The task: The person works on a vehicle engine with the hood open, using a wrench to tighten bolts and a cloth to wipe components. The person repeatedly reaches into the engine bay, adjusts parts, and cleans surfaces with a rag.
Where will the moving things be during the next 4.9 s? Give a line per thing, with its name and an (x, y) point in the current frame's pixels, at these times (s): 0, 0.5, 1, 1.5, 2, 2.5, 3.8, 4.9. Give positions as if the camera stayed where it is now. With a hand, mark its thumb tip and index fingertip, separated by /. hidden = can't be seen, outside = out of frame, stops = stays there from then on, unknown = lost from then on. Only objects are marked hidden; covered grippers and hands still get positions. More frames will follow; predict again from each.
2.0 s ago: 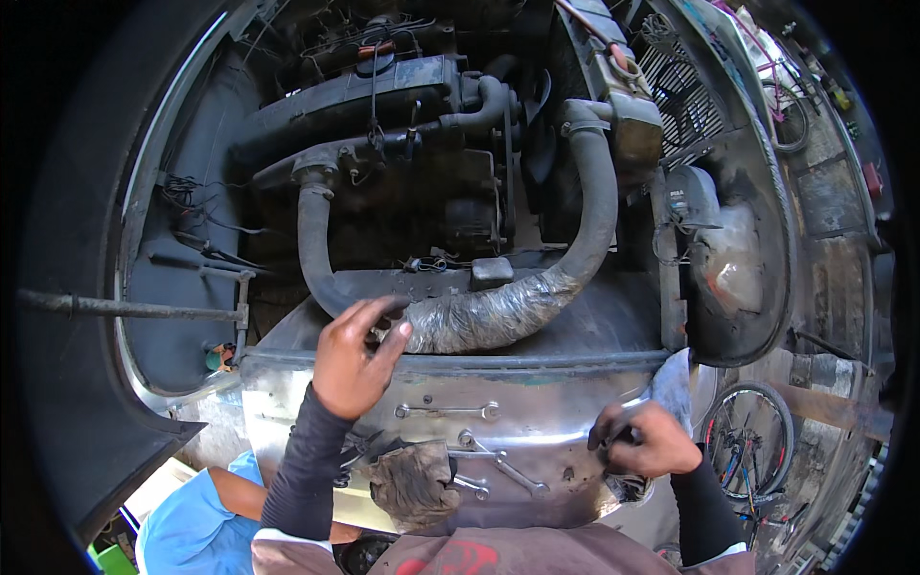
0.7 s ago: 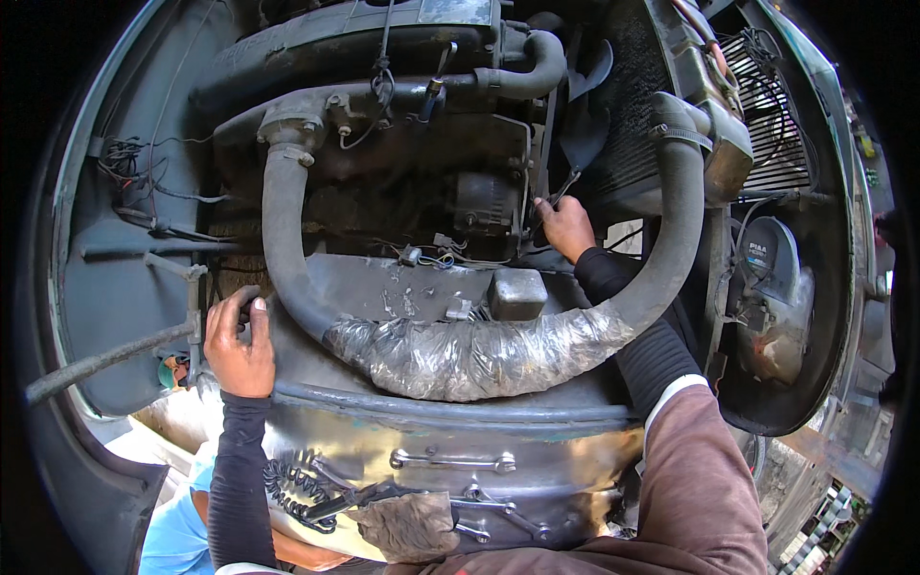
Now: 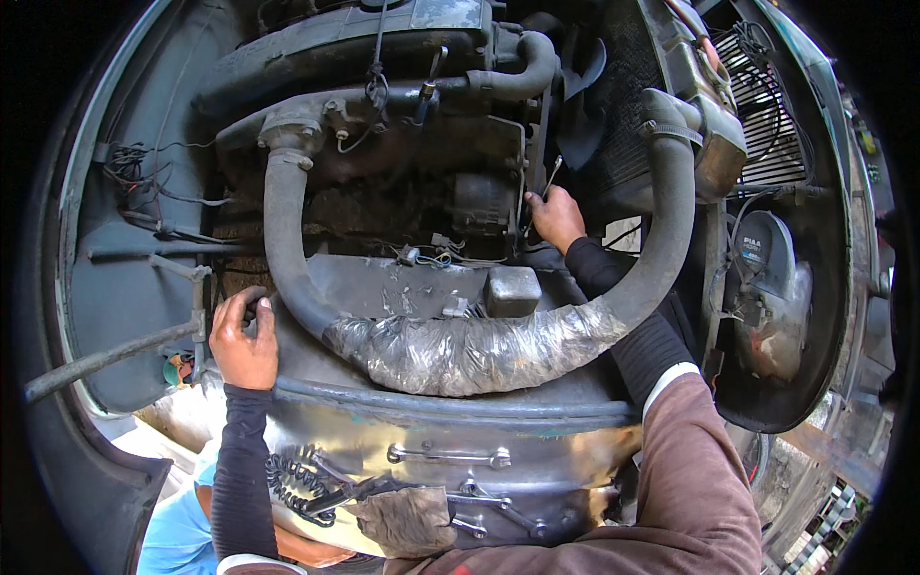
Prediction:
long silver combination wrench: (543, 196) (543, 193) (540, 196) (543, 207) (546, 219) (550, 233) (554, 194) (536, 250)
left hand: (260, 303)/(256, 292) (258, 304)/(254, 294) (368, 219)/(362, 196) (573, 179)/(563, 174) (581, 196)/(569, 193) (415, 229)/(409, 220) (265, 291)/(257, 286) (266, 290)/(261, 287)
right hand: (529, 194)/(542, 203) (539, 171)/(536, 180) (540, 165)/(533, 173) (533, 203)/(540, 183) (542, 232)/(546, 210) (530, 226)/(536, 229) (549, 173)/(556, 192) (536, 290)/(534, 257)

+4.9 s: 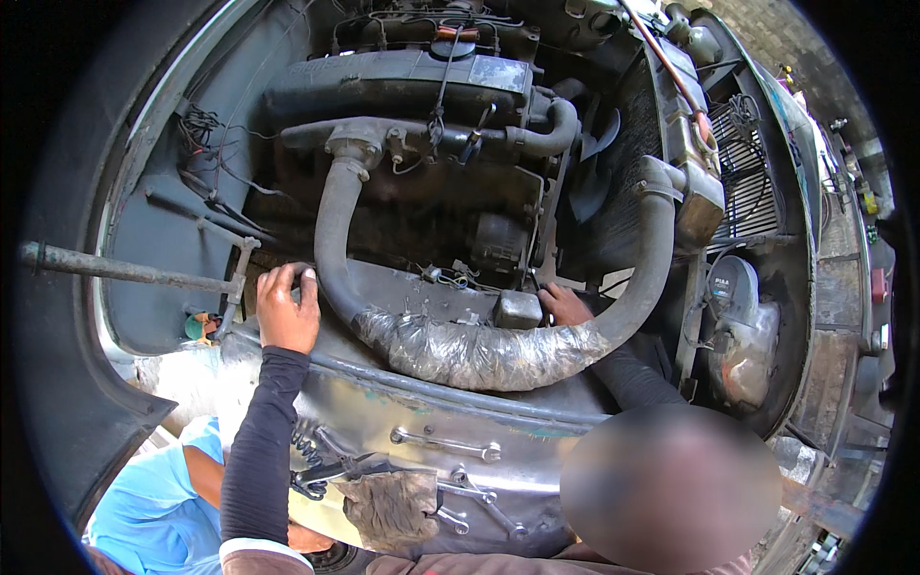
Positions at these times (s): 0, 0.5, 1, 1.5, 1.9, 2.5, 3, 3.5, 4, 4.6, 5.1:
long silver combination wrench: (540, 289) (563, 254) (558, 247) (558, 303) (560, 251) (544, 294) (562, 258) (557, 251) (561, 256) (569, 297) (568, 257)
right hand: (536, 324)/(537, 294) (563, 238)/(562, 256) (556, 230)/(556, 248) (546, 292)/(547, 287) (560, 235)/(561, 252) (537, 307)/(536, 286) (561, 240)/(563, 257) (549, 243)/(551, 254) (557, 240)/(558, 259) (557, 281)/(560, 278) (556, 248)/(560, 260)

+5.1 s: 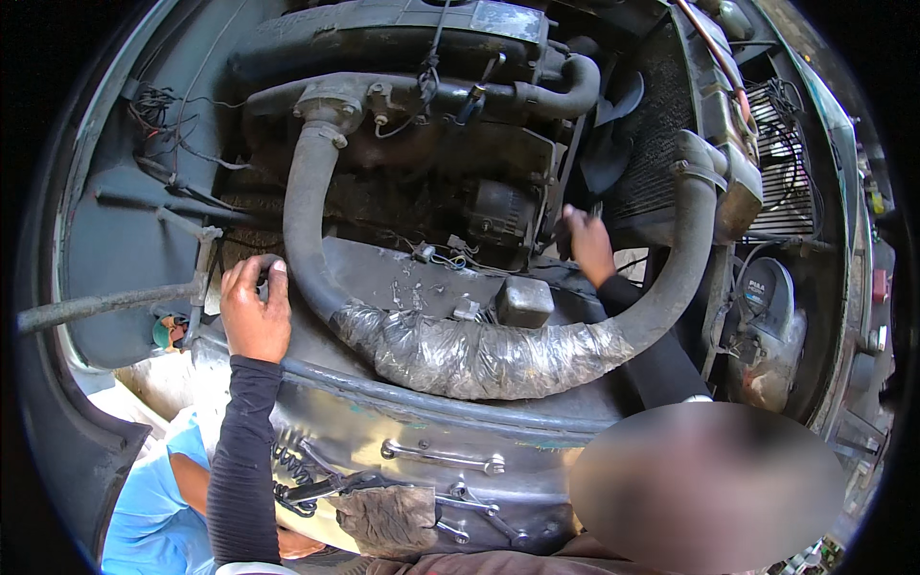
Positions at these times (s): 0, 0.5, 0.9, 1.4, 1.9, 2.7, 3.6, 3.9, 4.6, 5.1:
long silver combination wrench: (575, 230) (567, 220) (563, 272) (569, 225) (564, 261) (560, 246) hidden hidden (540, 242) (530, 240)
left hand: (278, 265)/(272, 265) (276, 269)/(271, 268) (273, 271)/(268, 270) (277, 269)/(273, 269) (284, 269)/(278, 268) (288, 271)/(281, 270) (292, 271)/(284, 268) (287, 273)/(280, 271) (279, 274)/(273, 274) (267, 278)/(260, 278)
right hand: (562, 220)/(566, 233) (563, 199)/(558, 220) (550, 266)/(555, 267) (564, 201)/(559, 222) (558, 256)/(560, 249) (555, 254)/(554, 229) (568, 257)/(571, 232) (556, 253)/(561, 234) (552, 254)/(549, 236) (539, 261)/(540, 243)

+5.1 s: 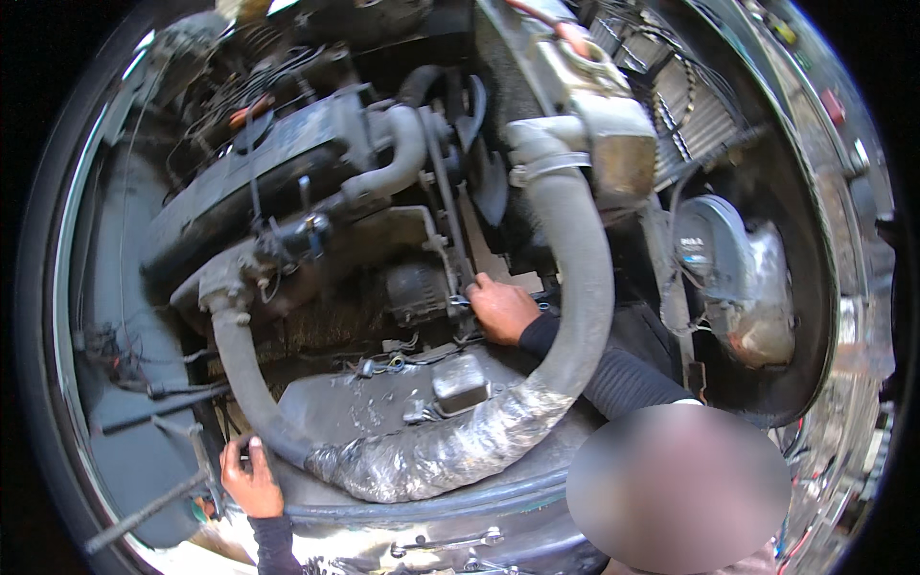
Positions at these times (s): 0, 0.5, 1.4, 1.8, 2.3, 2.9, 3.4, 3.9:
long silver combination wrench: (467, 299) (460, 296) (489, 259) (499, 329) (491, 262) (514, 326) (485, 259) (492, 297)
right hand: (485, 314)/(479, 296) (477, 302)/(473, 290) (480, 245)/(494, 259) (482, 325)/(484, 315) (479, 246)/(492, 261) (497, 320)/(499, 311) (468, 251)/(477, 260) (494, 298)/(491, 284)

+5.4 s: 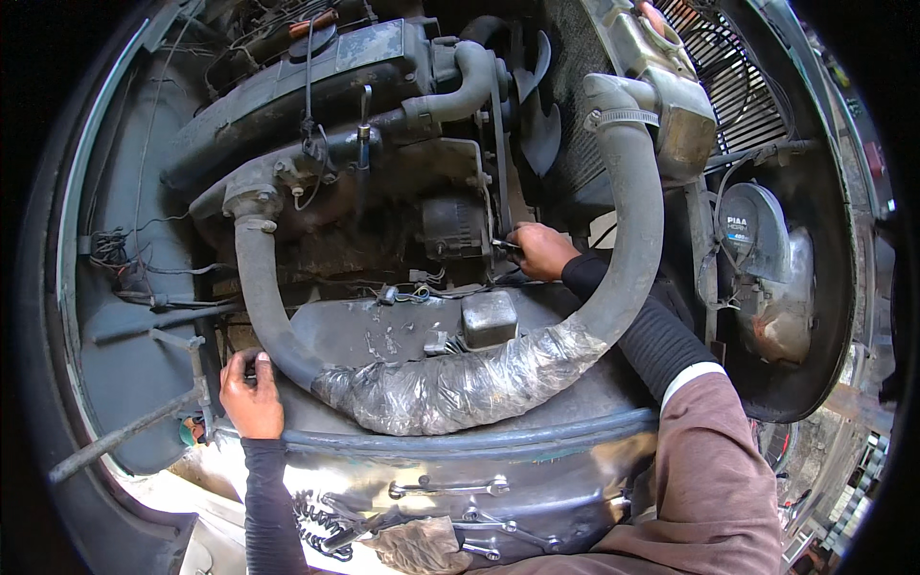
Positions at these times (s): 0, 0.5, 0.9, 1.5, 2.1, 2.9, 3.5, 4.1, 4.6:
long silver combination wrench: (509, 246) (541, 221) (518, 238) (526, 236) (615, 292) (538, 504) stops
blue-grey cloth: (643, 486) (643, 486) (643, 486) (643, 486) (643, 486) (675, 460) (753, 425) (710, 490) (663, 496)
left hand: (262, 357)/(258, 356) (263, 354)/(260, 354) (262, 356)/(259, 356) (262, 355)/(258, 355) (261, 345)/(255, 344) (260, 326)/(251, 321) (280, 349)/(252, 324) (734, 516)/(719, 491) (735, 523)/(743, 503)
right hand: (518, 257)/(517, 242) (528, 237)/(537, 241) (501, 242)/(516, 258) (508, 235)/(513, 251) (585, 255)/(583, 262) (667, 499)/(675, 488) (779, 478)/(773, 458) (716, 533)/(724, 507) (649, 473)/(640, 443)

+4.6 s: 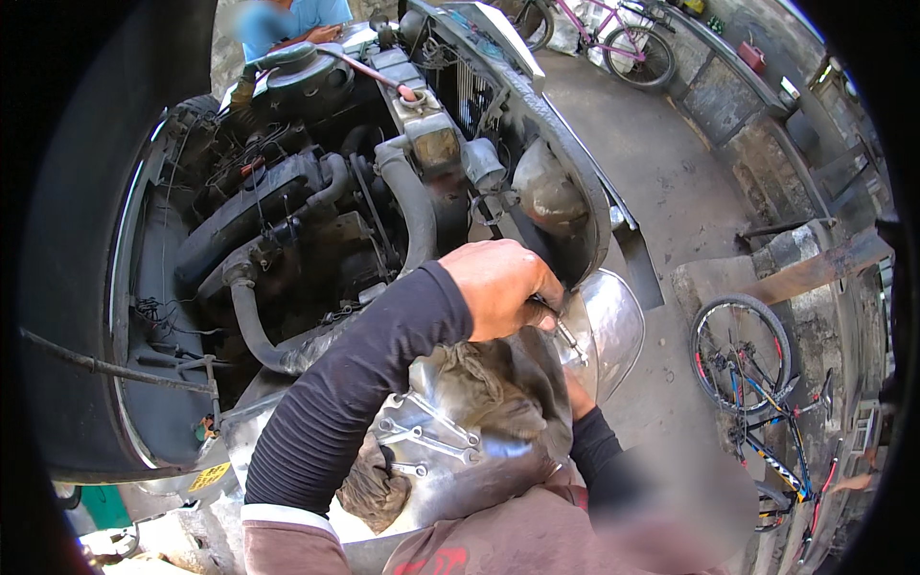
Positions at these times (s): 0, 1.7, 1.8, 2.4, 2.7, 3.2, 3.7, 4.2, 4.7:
blue-grey cloth: (538, 377) (478, 269) (464, 259) (417, 278) (433, 273) (441, 285) (441, 270) (421, 300) (425, 294)
left hand: (543, 325)/(544, 310) (235, 361)/(229, 356) (236, 379)/(230, 373) (248, 393)/(238, 381) (247, 398)/(237, 386) stops
right hand: (527, 371)/(515, 355) (435, 251)/(426, 256) (439, 270)/(440, 267) (405, 284)/(399, 286) (411, 280)/(409, 284) (421, 290)/(415, 293) (420, 273)/(414, 274) (410, 287)/(405, 276) (403, 277)/(410, 286)

